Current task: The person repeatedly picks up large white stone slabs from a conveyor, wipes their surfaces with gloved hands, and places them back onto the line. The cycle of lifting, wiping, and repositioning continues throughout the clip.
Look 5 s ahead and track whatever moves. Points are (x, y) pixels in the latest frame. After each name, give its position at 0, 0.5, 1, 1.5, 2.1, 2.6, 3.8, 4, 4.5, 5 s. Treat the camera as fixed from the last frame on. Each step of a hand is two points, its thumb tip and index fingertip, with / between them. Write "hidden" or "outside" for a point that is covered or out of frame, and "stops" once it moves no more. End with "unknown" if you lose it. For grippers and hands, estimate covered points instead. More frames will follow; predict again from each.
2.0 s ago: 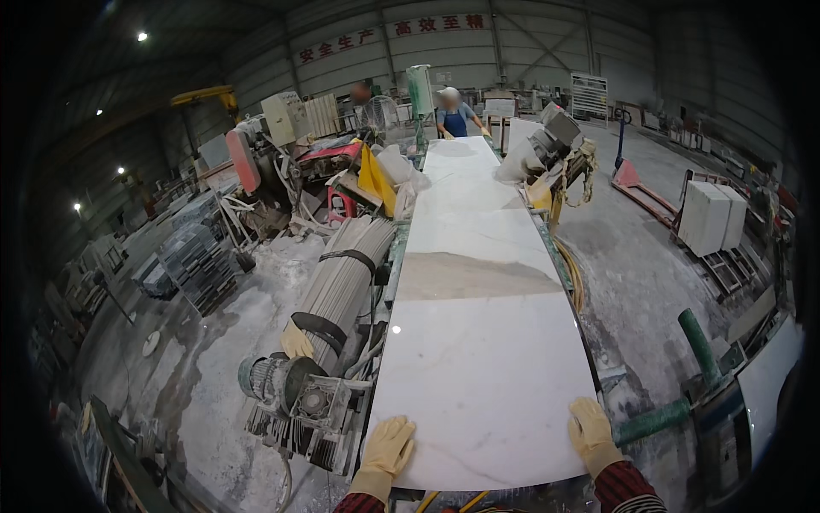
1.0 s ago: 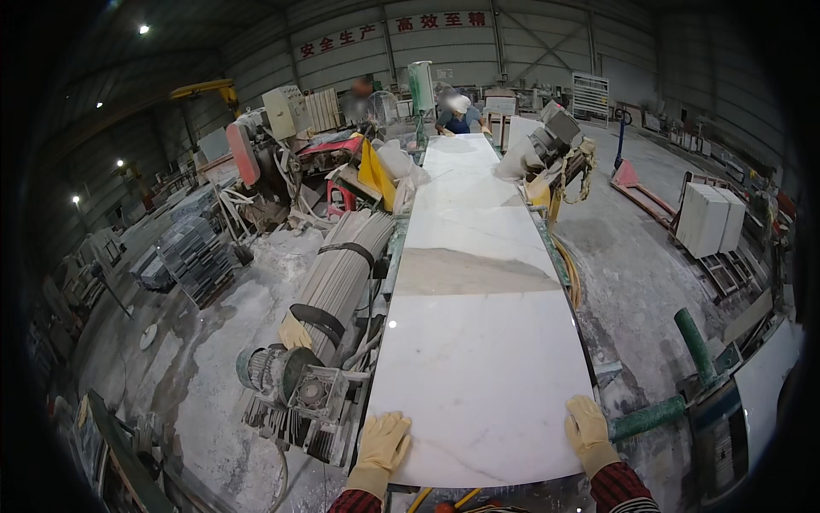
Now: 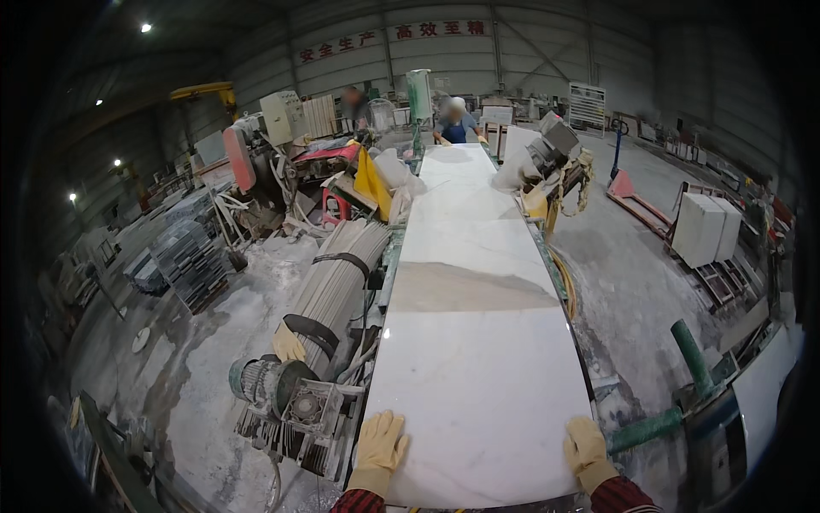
white square marble slab: (477, 398) (477, 403) (478, 406) (476, 409) (476, 410) (477, 412) (478, 415) (476, 414) (476, 416) (480, 421)
left hand: (407, 440)/(400, 419) (408, 440)/(400, 421) (408, 442)/(400, 423) (408, 444)/(400, 425) (405, 447)/(398, 427) (406, 450)/(398, 431) (404, 457)/(397, 437) (403, 459)/(396, 439) (406, 464)/(400, 443) (433, 492)/(425, 459)
right hand: (570, 440)/(570, 428) (570, 441)/(570, 428) (571, 443)/(570, 432) (592, 468)/(599, 451) (545, 503)/(535, 507) (538, 498)/outside (524, 503)/(514, 511) (524, 504)/(514, 510) (527, 507)/(518, 511) outside/(510, 511)

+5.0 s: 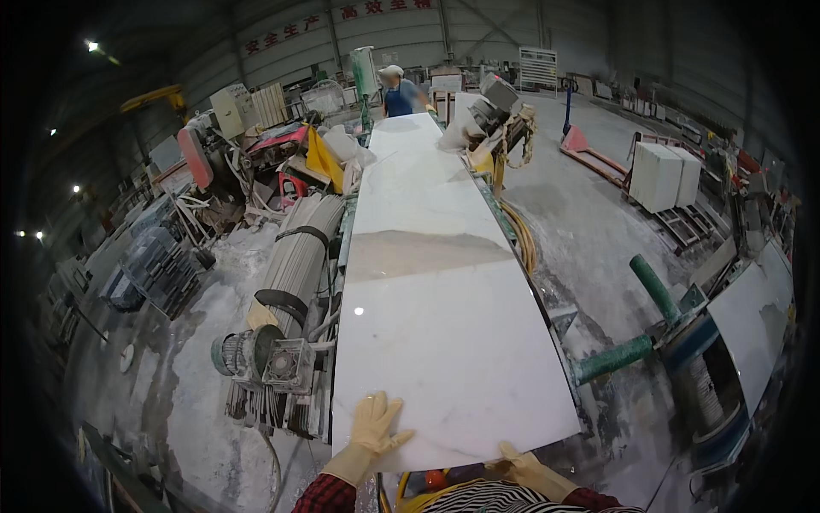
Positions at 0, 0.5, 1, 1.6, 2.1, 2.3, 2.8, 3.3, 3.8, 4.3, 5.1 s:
white square marble slab: (443, 359) (442, 361) (448, 363) (444, 374) (449, 367) (450, 361) (454, 360) (450, 382) (445, 387) (467, 387) (458, 380)
left hand: (411, 435)/(398, 402) (429, 476)/(429, 440) (419, 451)/(430, 437) (419, 464)/(431, 450) (402, 462)/(431, 444) (390, 442)/(429, 421) (399, 436)/(425, 416) (416, 485)/(444, 470) (427, 491)/(446, 476) (420, 491)/(438, 474) (407, 333)/(407, 312)
right hand: (497, 448)/(492, 449) (482, 470)/(469, 461) (493, 449)/(485, 442) (487, 476)/(478, 469) (515, 462)/(512, 443) (526, 438)/(524, 408) (527, 439)/(528, 406) (495, 479)/(491, 474) (492, 478)/(488, 479) (488, 471)/(477, 487) (501, 488)/(496, 493)

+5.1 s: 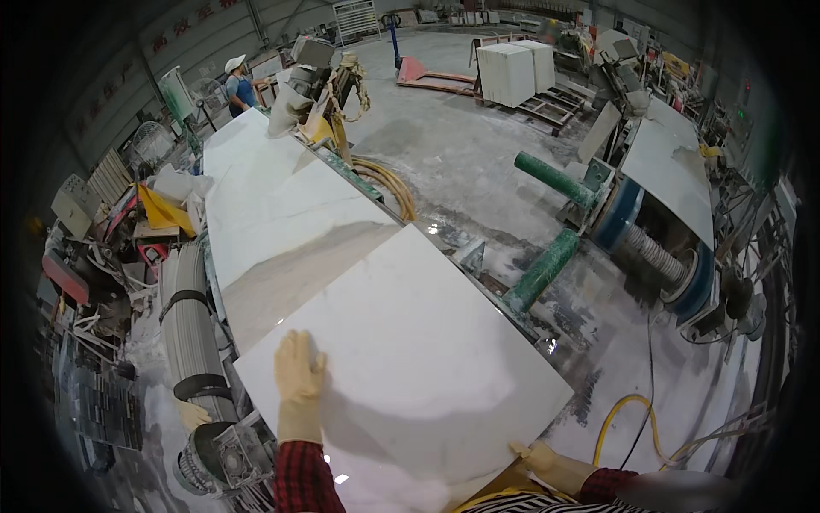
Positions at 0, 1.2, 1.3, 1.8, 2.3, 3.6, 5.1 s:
white square marble slab: (400, 374) (461, 284) (495, 257) (635, 222) (630, 297) (644, 265) (648, 262)
left hand: (321, 358)/(307, 336) (236, 268)/(227, 256) (254, 233)/(237, 237) (493, 227)/(476, 228) (541, 261)/(528, 265) (587, 222)/(570, 236) (590, 218)/(573, 232)
right hand: (509, 444)/(507, 448) (522, 432)/(531, 408) (564, 387)/(563, 374) (698, 263)/(696, 266) (684, 313)/(684, 325) (676, 370)/(675, 379) (684, 354)/(683, 364)

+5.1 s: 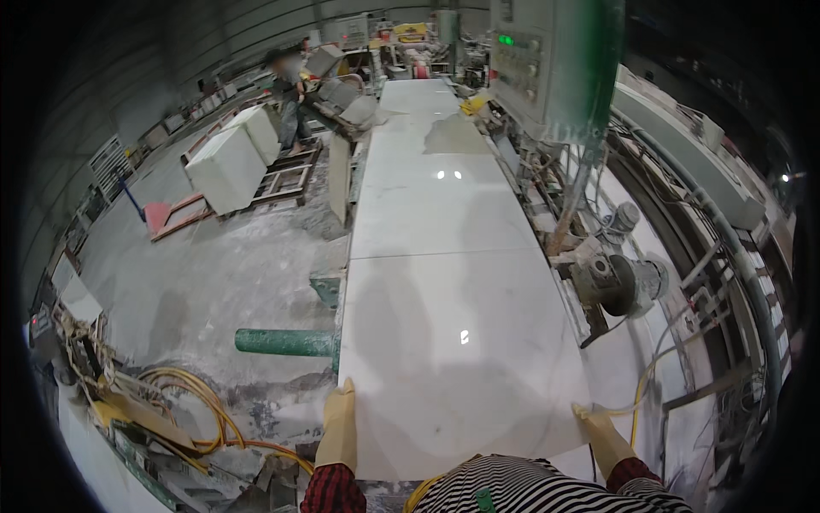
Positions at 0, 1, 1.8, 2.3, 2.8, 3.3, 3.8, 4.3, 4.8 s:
white square marble slab: (459, 359) (452, 364) (451, 339) (441, 339) (447, 325) (452, 325) (452, 331) (457, 329) (449, 329)
left hand: (348, 377)/(344, 395) (347, 375)/(341, 394) (349, 373)/(343, 392) (346, 391)/(337, 392) (422, 468)/(427, 436) (418, 439)/(432, 423) (422, 428)/(434, 413) (305, 502)/(285, 483) outside
right hand: (573, 408)/(580, 404) (565, 413)/(569, 414) (489, 332)/(504, 302) (479, 309)/(498, 279) (491, 331)/(500, 302) (521, 436)/(523, 401) (493, 423)/(483, 400) (501, 414)/(488, 394) (518, 404)/(498, 378)

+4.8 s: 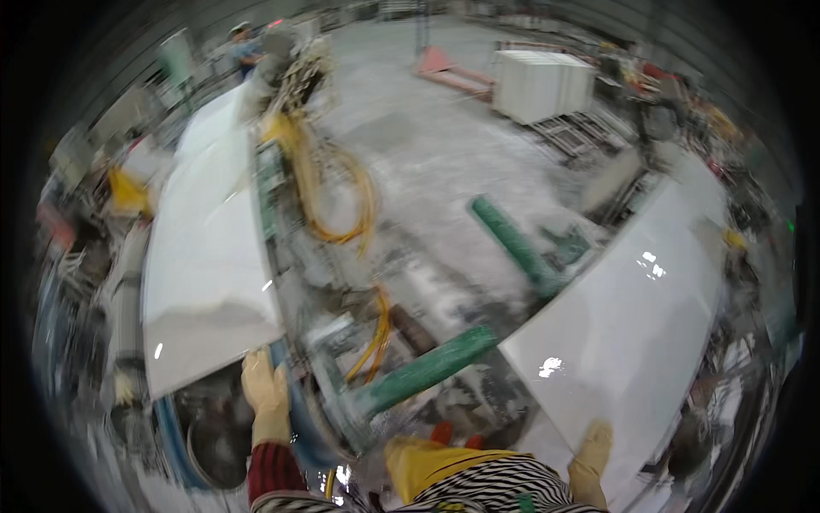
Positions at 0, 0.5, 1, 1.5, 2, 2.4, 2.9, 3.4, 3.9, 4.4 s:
white square marble slab: (612, 353) (620, 337) stops
left hand: (278, 369)/(261, 350) (287, 370)/(269, 351) (296, 373)/(280, 355) (295, 377)/(280, 358) (296, 379)/(281, 359) (298, 380)/(282, 360) (298, 384)/(282, 365) (298, 386)/(283, 367) (297, 389)/(283, 369) (298, 392)/(284, 373)
right hand: (584, 447)/(597, 417) (592, 435)/(607, 406) (589, 435)/(608, 403) (592, 424)/(607, 403) (591, 427)/(612, 399) (592, 432)/(611, 400) (590, 428)/(611, 397) (589, 424)/(612, 396) (589, 422)/(612, 394) (593, 429)/(613, 396)

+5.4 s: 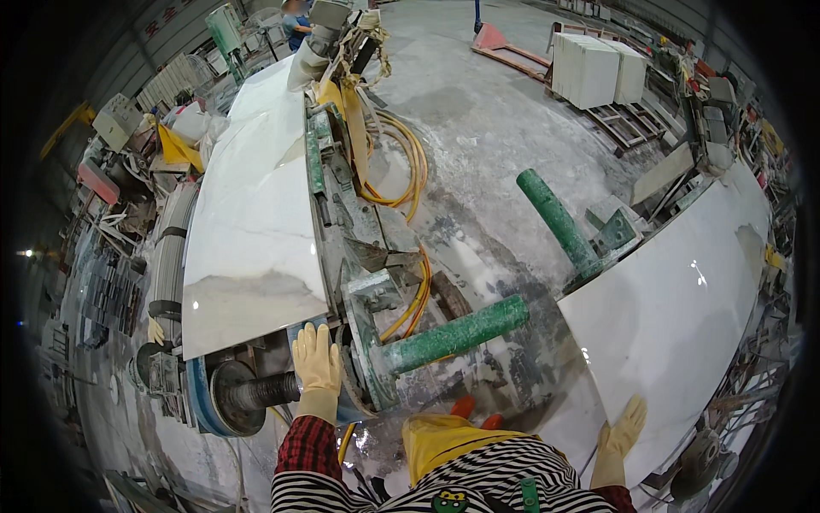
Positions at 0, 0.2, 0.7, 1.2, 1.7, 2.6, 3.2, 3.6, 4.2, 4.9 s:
white square marble slab: (657, 333) (656, 333) (661, 335) (680, 357) (682, 356) (677, 350) (676, 344) stops
left hand: (332, 347)/(321, 326) (334, 347)/(321, 325) (332, 343)/(321, 327) (324, 322)/(310, 308) (326, 312)/(311, 297) (329, 323)/(312, 311) (332, 327)/(312, 314) (333, 329)/(317, 317) (332, 342)/(319, 326) (258, 379)/(248, 366)
right hand: (614, 425)/(639, 397) (614, 422)/(639, 395) (603, 414)/(634, 385) (602, 408)/(627, 387) (613, 392)/(623, 379) (615, 392)/(626, 376) (615, 391)/(629, 373) (595, 398)/(621, 378) (498, 371)/(496, 358) (362, 400)/(354, 390)

